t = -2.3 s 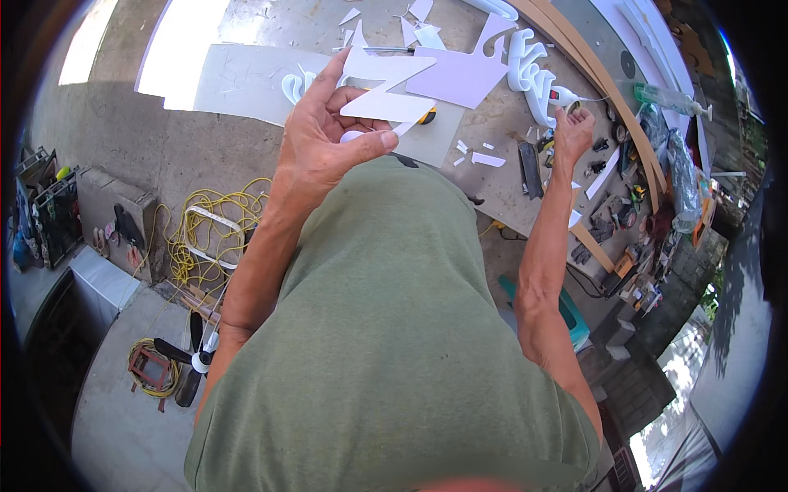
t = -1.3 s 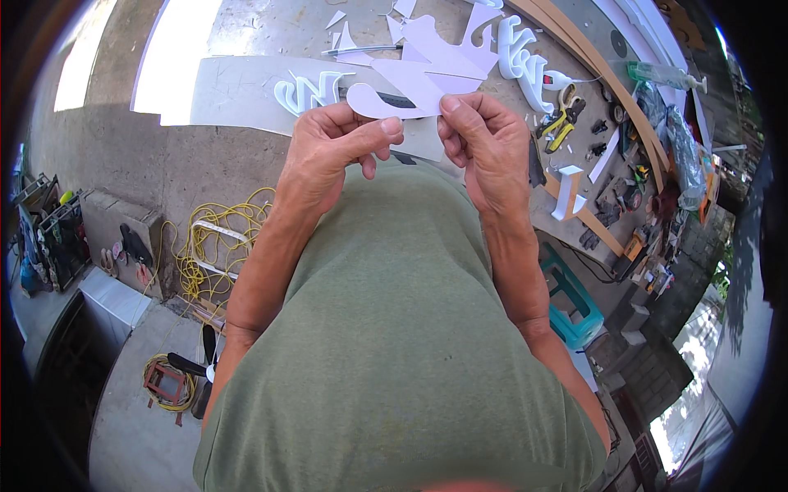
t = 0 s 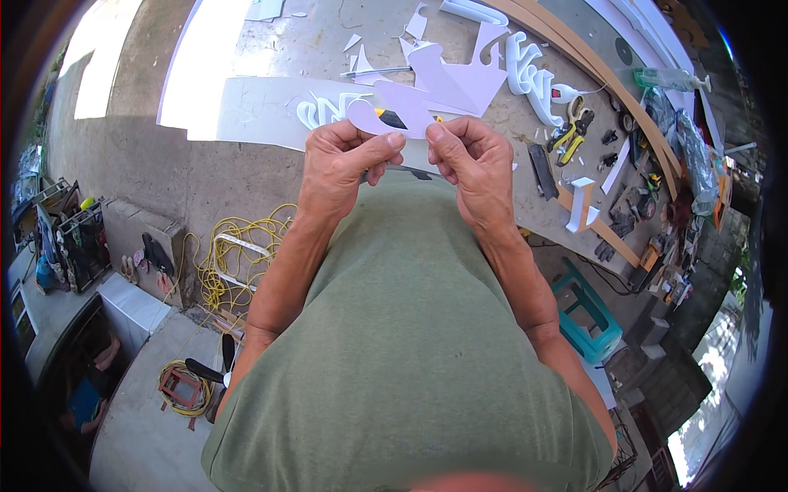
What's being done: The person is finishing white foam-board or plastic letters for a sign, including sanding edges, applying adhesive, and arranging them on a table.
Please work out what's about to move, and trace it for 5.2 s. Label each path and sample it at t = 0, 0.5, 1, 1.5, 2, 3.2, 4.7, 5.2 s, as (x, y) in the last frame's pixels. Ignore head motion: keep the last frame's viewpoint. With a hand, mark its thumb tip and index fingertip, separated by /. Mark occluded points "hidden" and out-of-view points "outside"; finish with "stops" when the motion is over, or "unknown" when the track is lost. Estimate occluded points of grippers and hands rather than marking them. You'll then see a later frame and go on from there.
flat white W letter cutout: (406, 106) (405, 99) (410, 95) (367, 109) (333, 155) (318, 172) stops
left hand: (397, 138)/(396, 140) (394, 133)/(386, 134) (397, 127)/(388, 130) (357, 146)/(355, 150) (314, 201)/(316, 201) (321, 211)/(321, 206) (321, 203)/(321, 199) unknown

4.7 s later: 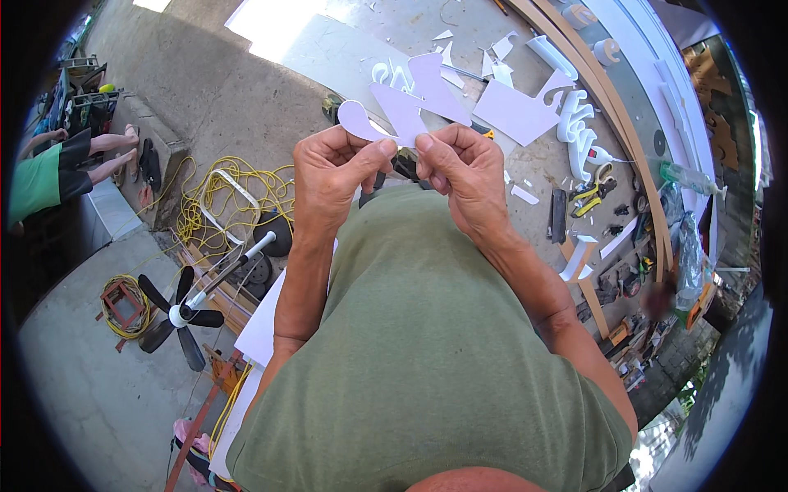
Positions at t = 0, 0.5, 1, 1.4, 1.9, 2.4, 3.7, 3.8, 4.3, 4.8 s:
flat white W letter cutout: (401, 112) (399, 111) (398, 110) (401, 115) (398, 113) (397, 113) (393, 115) (394, 115) (411, 130) (406, 103)
right hand: (424, 139)/(419, 149) (422, 139)/(417, 148) (426, 138)/(417, 148) (434, 136)/(422, 142) (425, 135)/(417, 143) (423, 137)/(416, 147) (417, 141)/(412, 148) (417, 141)/(412, 147) (442, 140)/(435, 136) (433, 123)/(426, 119)

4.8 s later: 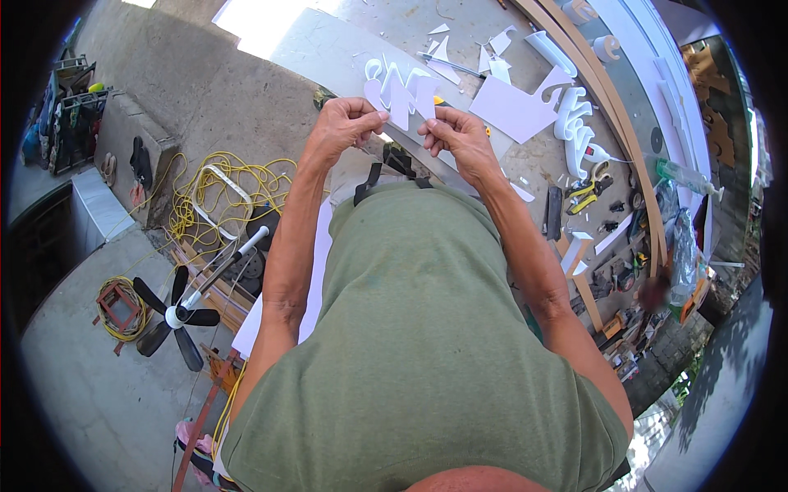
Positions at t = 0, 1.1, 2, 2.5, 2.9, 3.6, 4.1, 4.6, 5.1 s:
left hand: (387, 115)/(381, 122) (388, 114)/(351, 59) (407, 124)/(361, 72) (404, 120)/(366, 68) stops
right hand: (429, 120)/(421, 116) (417, 110)/(429, 103) (419, 118)/(429, 110) (420, 118)/(429, 112) (433, 104)/(438, 94) (429, 75)/(422, 69) (417, 66)/(420, 70) (416, 63)/(421, 66) (435, 85)/(410, 72)

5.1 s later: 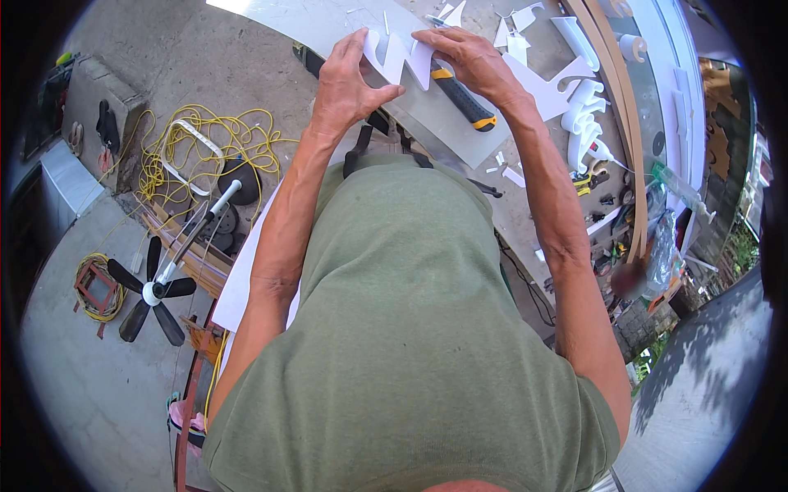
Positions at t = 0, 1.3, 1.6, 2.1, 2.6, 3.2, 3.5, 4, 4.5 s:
right hand: (442, 54)/(414, 35) (431, 71)/(435, 28) (421, 94)/(442, 31) (421, 93)/(442, 40) (421, 92)/(443, 43) (425, 93)/(446, 44) (427, 97)/(446, 48) (434, 104)/(448, 48) (432, 105)/(447, 48)

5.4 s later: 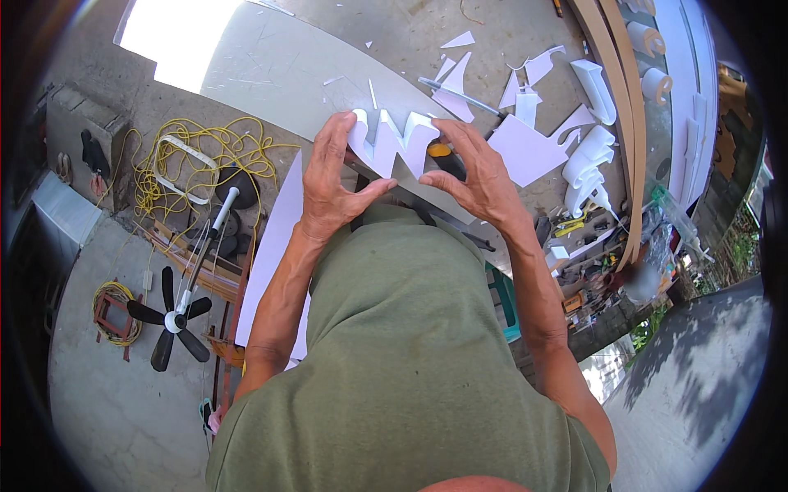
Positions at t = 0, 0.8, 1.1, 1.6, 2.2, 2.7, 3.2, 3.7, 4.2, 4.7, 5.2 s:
flat white W letter cutout: (385, 150) (381, 146) (457, 144) (454, 194) (380, 201) (392, 218) (410, 182) (412, 162) (472, 124) (539, 102) (606, 102)
thick white W letter with brown face: (388, 130) (392, 139) (487, 162) (496, 223) (428, 231) (431, 252) (511, 217) (601, 208) (723, 250) (668, 145) (669, 137)
left hand: (391, 181)/(355, 113) (389, 175)/(344, 109) (415, 205)/(355, 138) (436, 246)/(442, 167) (387, 223)/(396, 171) (393, 214)/(405, 186) (365, 179)/(391, 171) (367, 150)/(392, 148) (444, 101)/(458, 110) (530, 78)/(528, 87) (597, 88)/(590, 88)
right hand: (427, 173)/(439, 121) (420, 142)/(428, 113) (479, 168)/(521, 136) (435, 232)/(451, 242) (461, 300)/(514, 244) (440, 253)/(470, 224) (490, 215)/(544, 186) (563, 231)/(583, 165) (703, 255)/(708, 208) (647, 142)/(668, 139) (653, 140)/(673, 142)

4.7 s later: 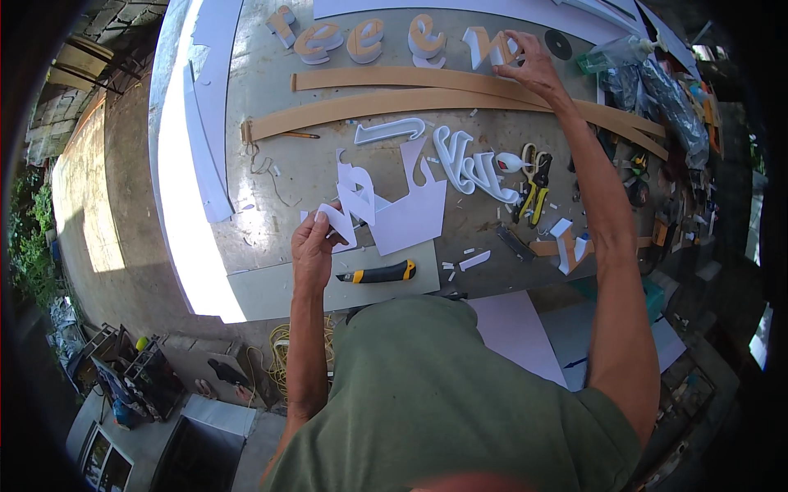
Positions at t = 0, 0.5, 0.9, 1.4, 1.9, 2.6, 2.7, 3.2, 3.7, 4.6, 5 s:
flat white W letter cutout: (350, 207) (377, 144) (412, 124) (415, 140) (393, 176) (388, 193) (387, 195) (391, 202) (395, 207) (383, 209) (375, 230)
left hand: (320, 214)/(338, 208) (350, 160)/(358, 158) (372, 139)/(384, 136) (377, 163)/(390, 153) (320, 184)/(374, 156) (347, 203)/(361, 174) (349, 204)/(362, 175) (356, 208)/(368, 185) (361, 213)/(372, 192) (353, 217)/(362, 193) (347, 230)/(354, 210)
right hand: (494, 69)/(508, 33) (494, 60)/(504, 32) (480, 134)/(470, 138) (444, 181)/(442, 177) (451, 200)/(437, 185) (427, 219)/(425, 204) (424, 223)/(423, 207) (418, 234)/(415, 213) (417, 241)/(403, 229) (455, 261)/(454, 239) (468, 254)/(480, 225)

